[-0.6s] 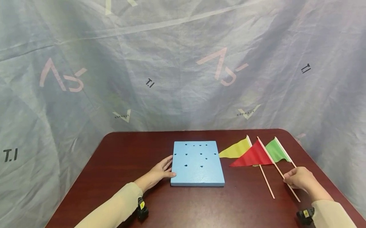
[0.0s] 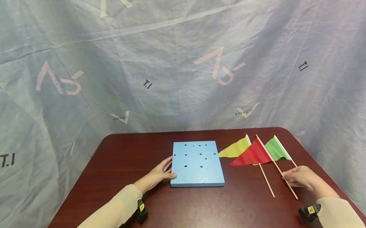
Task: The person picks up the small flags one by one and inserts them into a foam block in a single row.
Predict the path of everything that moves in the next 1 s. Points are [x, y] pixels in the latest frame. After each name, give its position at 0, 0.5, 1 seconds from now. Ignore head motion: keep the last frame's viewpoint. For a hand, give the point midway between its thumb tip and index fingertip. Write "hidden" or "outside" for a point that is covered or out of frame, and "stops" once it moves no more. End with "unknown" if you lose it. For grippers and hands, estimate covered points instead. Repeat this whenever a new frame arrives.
right hand: [284, 178] [277, 173] unknown

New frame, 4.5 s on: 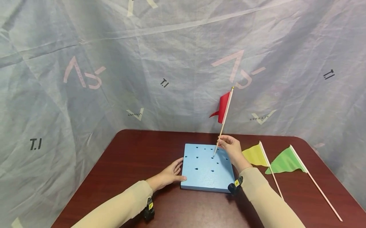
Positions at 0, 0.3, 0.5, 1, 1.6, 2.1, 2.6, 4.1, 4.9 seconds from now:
red pennant flag on a stick: [223, 111] [221, 114] [221, 113] [218, 115] [216, 121] stops
right hand: [219, 139] [218, 140] [217, 141] [216, 143] [214, 146] [214, 146] [216, 147] [238, 149] [251, 151]

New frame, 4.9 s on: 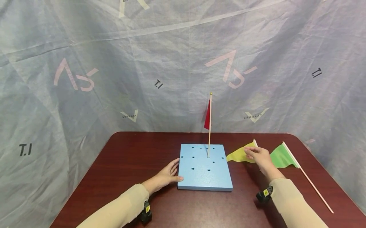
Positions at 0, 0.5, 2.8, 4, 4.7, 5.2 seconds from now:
right hand: [245, 149] [255, 152] [305, 177] unknown

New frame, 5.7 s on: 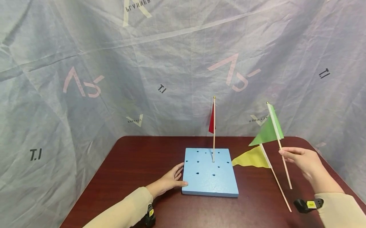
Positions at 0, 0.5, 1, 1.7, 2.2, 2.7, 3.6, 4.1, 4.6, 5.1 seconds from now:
green pennant flag on a stick: [271, 130] [258, 123] [234, 119] [219, 117] [212, 116] [209, 118] [193, 119] stops
right hand: [279, 151] [261, 144] [239, 142] [217, 139] [205, 137] [200, 136] [196, 139] [196, 140] [197, 139] [203, 139]

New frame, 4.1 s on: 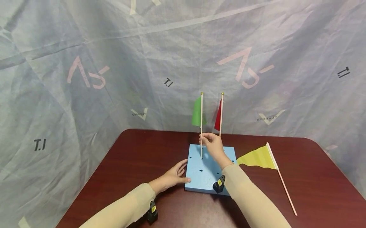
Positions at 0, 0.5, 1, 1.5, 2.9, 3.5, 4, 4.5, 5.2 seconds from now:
yellow pennant flag on a stick: [262, 159] [262, 159] [262, 159] [262, 159] [262, 159] [262, 159] [262, 159] [266, 162] [285, 161]
right hand: [201, 137] [202, 137] [208, 136] [224, 136] [266, 148] [279, 161] [283, 176] [284, 179] [287, 179]

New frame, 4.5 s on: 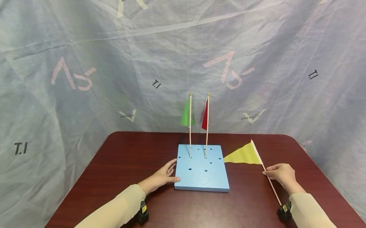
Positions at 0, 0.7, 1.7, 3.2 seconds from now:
yellow pennant flag on a stick: [248, 155] [264, 153] [260, 144] [239, 114]
right hand: [266, 173] [269, 173] [256, 155] [232, 136]

